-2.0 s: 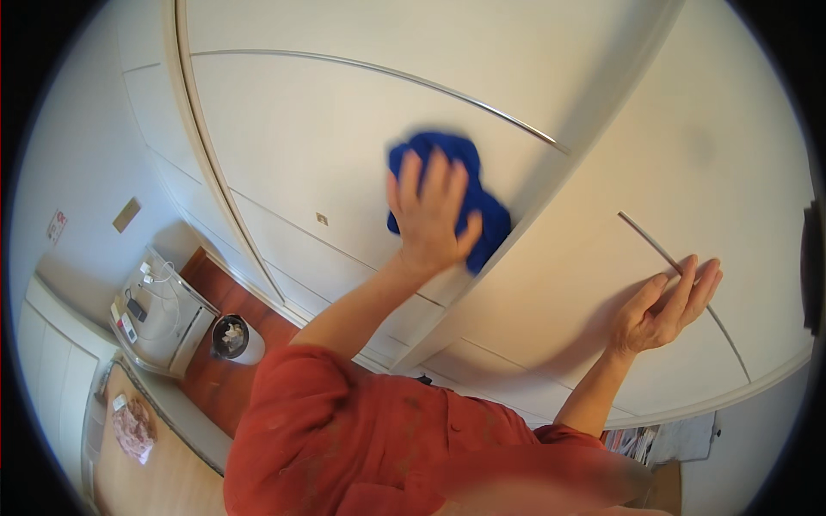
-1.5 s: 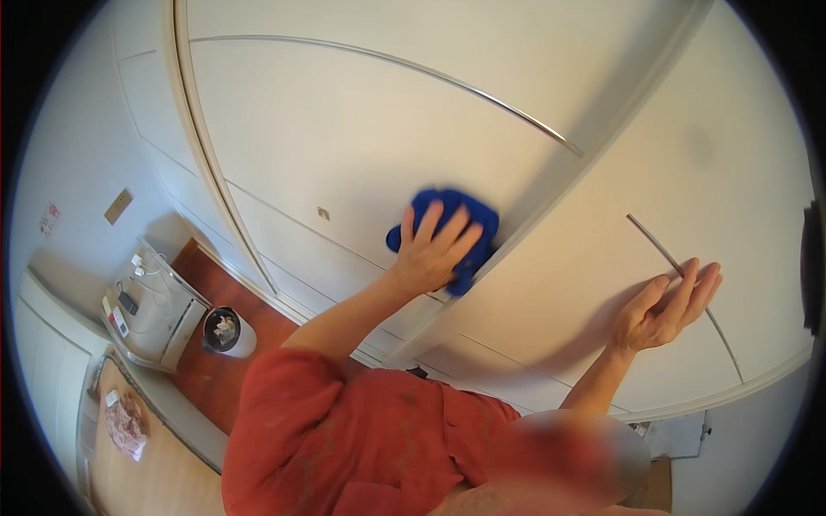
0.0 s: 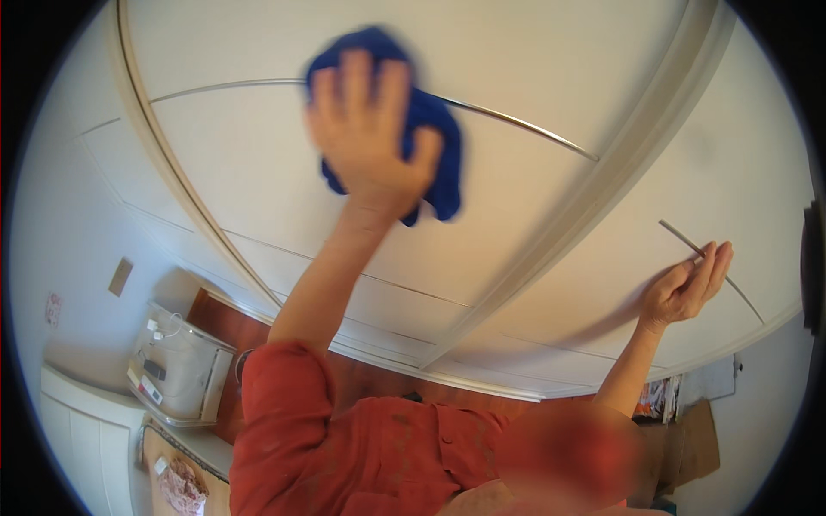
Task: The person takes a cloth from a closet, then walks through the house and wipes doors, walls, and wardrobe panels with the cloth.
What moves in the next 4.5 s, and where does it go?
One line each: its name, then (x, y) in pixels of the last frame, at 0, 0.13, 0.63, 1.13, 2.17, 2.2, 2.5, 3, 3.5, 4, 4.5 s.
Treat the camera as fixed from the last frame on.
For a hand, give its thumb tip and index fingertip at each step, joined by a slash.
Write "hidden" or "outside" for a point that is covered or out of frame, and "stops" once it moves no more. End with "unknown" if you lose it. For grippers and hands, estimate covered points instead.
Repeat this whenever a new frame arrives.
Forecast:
blue cloth: (387, 123) (442, 134) (455, 135) (186, 109) outside outside outside (282, 145) (221, 161) (256, 229) (252, 250)
white sliding wardrobe door: (355, 165) (355, 165) (355, 165) (355, 165) (355, 165) (389, 169) (386, 177) (382, 177) (377, 170) (379, 179) (379, 179)
left hand: (417, 130)/(399, 74) (472, 160)/(492, 108) (485, 176)/(508, 115) (208, 106)/(182, 74) unknown
right hand: (696, 265)/(715, 242) (696, 266)/(713, 241) (546, 283)/(568, 227) (477, 116)/(478, 73) (508, 141)/(509, 101) (507, 141)/(506, 100) (514, 147)/(515, 108) (521, 152)/(529, 112) (533, 146)/(540, 108) stops

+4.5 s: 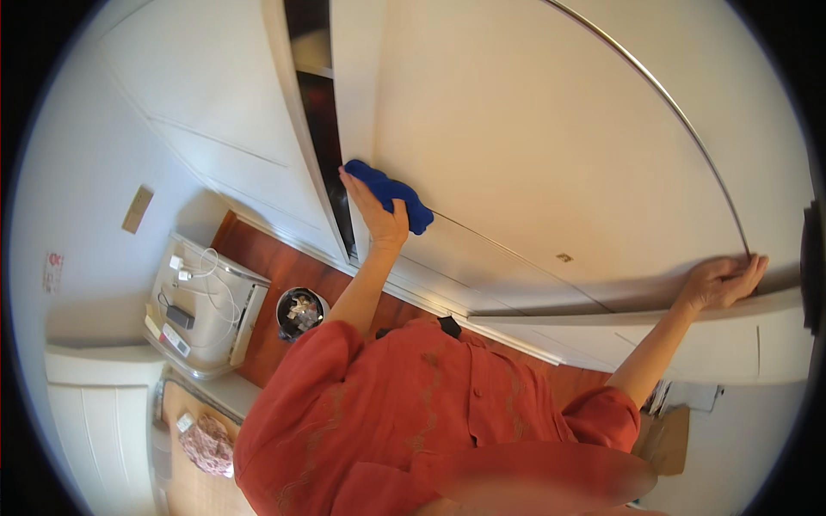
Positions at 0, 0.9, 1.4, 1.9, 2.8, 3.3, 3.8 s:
blue cloth: (388, 196) (647, 301) (601, 291) (611, 288) (533, 327) (451, 259) (449, 257)
left hand: (395, 191)/(350, 170) (553, 198)/(585, 143) (568, 156)/(612, 120) (584, 163)/(621, 126) (582, 157)/(619, 111) (576, 144)/(616, 90) (561, 171)/(612, 139)
right hand: (741, 263)/(757, 254) (657, 301)/(683, 296) (574, 279)/(610, 289) (586, 284)/(616, 283) (537, 322)/(552, 330) (442, 266)/(462, 254) (452, 246)/(472, 266)

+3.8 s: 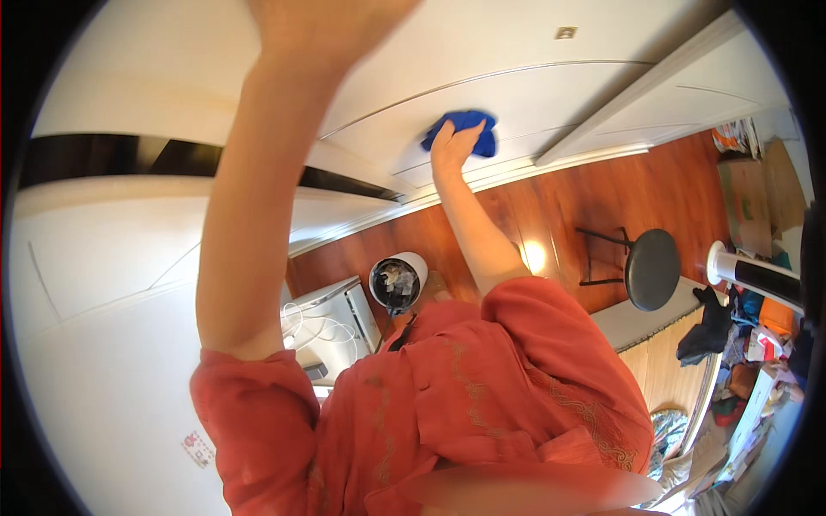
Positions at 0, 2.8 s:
blue cloth: (462, 132) (354, 212)
right hand: (454, 120)/(491, 121) (360, 195)/(363, 187)

